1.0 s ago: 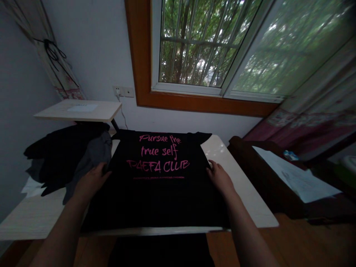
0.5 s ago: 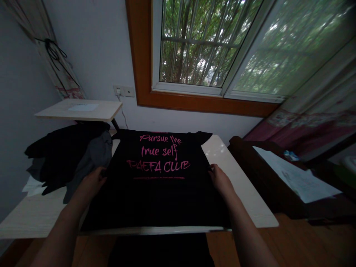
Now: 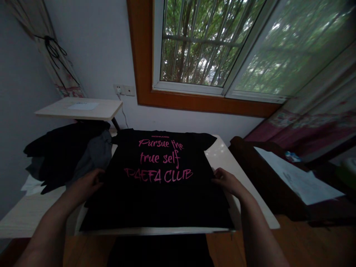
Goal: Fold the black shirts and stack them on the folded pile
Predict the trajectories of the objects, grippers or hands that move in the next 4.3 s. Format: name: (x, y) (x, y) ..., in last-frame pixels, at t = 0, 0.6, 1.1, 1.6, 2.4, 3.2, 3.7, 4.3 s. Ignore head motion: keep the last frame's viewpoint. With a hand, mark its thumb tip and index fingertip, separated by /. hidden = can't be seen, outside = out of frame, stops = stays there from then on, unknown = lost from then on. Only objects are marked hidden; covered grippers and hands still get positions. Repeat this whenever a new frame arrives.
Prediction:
black T-shirt with pink lettering: (159, 180) (159, 180) (158, 185) (158, 185) (160, 187) (159, 188) stops
left hand: (102, 182)/(104, 173) (115, 163)/(115, 160) (100, 188)/(104, 183) (119, 170)/(121, 165) (114, 183)/(116, 178) (107, 187)/(103, 180) (115, 174)/(115, 172) (143, 148)/(139, 141)
right hand: (213, 179)/(214, 177) (205, 163)/(206, 162) (211, 180)/(212, 175) (205, 164)/(207, 158) (208, 171)/(207, 166) (211, 178)/(209, 170) (210, 167)/(207, 166) (176, 150)/(176, 144)

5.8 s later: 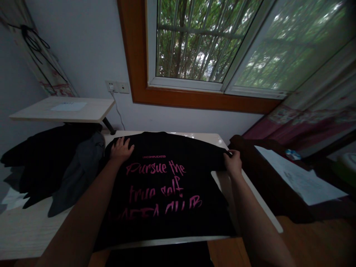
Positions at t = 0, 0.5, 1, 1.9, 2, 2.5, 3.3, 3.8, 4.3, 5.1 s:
left hand: (133, 145)/(129, 139) (144, 151)/(146, 144) (172, 162)/(175, 156) (167, 158)/(170, 152) (165, 157)/(169, 152) (163, 158)/(169, 155) (164, 160)/(167, 161) (171, 166)/(175, 159) (164, 161)/(165, 151) (136, 156)/(137, 151)
right hand: (225, 154)/(229, 151) (224, 148)/(224, 143) (186, 169)/(180, 160) (207, 173)/(207, 166) (208, 174)/(207, 168) (207, 173)/(203, 162) (199, 176)/(193, 174) (178, 155)/(179, 146) (177, 148)/(180, 141) (193, 151)/(196, 149)

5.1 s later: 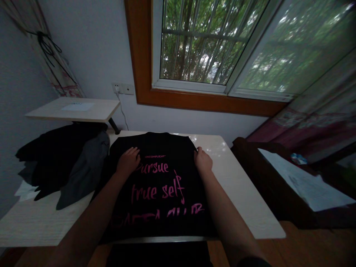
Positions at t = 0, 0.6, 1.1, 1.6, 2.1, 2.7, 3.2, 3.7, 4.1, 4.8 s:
left hand: (139, 155)/(140, 150) (152, 154)/(149, 146) (147, 152)/(145, 144) (135, 157)/(137, 150) (107, 162)/(106, 160) (113, 127)/(112, 125) (126, 149)/(129, 143) (113, 175)/(114, 172) (106, 177)/(107, 176) (110, 174)/(114, 167)
right hand: (195, 152)/(198, 150) (202, 152)/(205, 151) (184, 149)/(187, 143) (185, 149)/(187, 143) (187, 150)/(187, 145) (187, 150)/(186, 145) (187, 150)/(186, 145) (162, 162)/(162, 158) (134, 180)/(134, 176) (150, 156)/(151, 150)

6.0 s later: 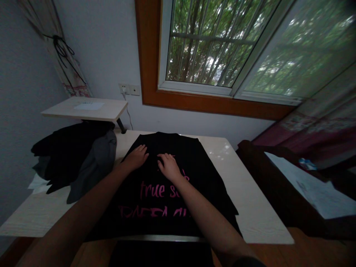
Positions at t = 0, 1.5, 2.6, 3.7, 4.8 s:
left hand: (148, 154)/(147, 148) (138, 137)/(141, 137) (149, 147)/(149, 141) (130, 149)/(129, 143) (132, 141)/(131, 137)
right hand: (159, 161)/(157, 157) (161, 161)/(155, 156) (161, 162)/(157, 157) (202, 154)/(202, 149) (202, 147)/(201, 143)

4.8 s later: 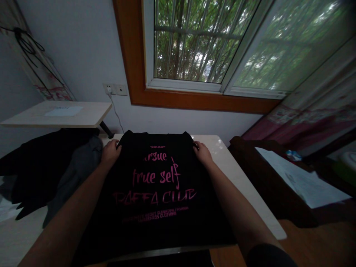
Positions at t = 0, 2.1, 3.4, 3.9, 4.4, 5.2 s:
left hand: (121, 146)/(119, 142) (120, 146)/(122, 141) (95, 201)/(95, 187) unknown
right hand: (195, 147)/(193, 143) (194, 144)/(192, 141) (212, 191)/(209, 179) (221, 205)/(218, 201) (221, 200)/(219, 197) (193, 156)/(193, 150)

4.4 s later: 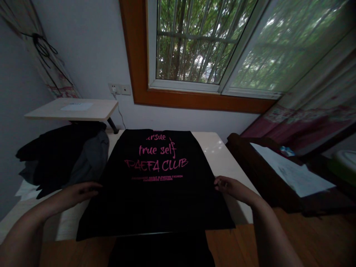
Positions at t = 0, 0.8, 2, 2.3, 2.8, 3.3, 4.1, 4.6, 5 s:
left hand: (97, 192)/(100, 186) (128, 150)/(127, 144) (129, 142)/(128, 137) (125, 150)/(126, 143) (127, 160)/(129, 153) (149, 157)/(149, 149) (117, 162)/(119, 157) (111, 166)/(108, 160) (112, 166)/(107, 161)
right hand: (216, 187)/(215, 185) (192, 150)/(192, 145) (190, 142)/(191, 138) (194, 148)/(194, 143) (196, 155)/(195, 149) (159, 156)/(161, 148) (203, 158)/(204, 153) stops

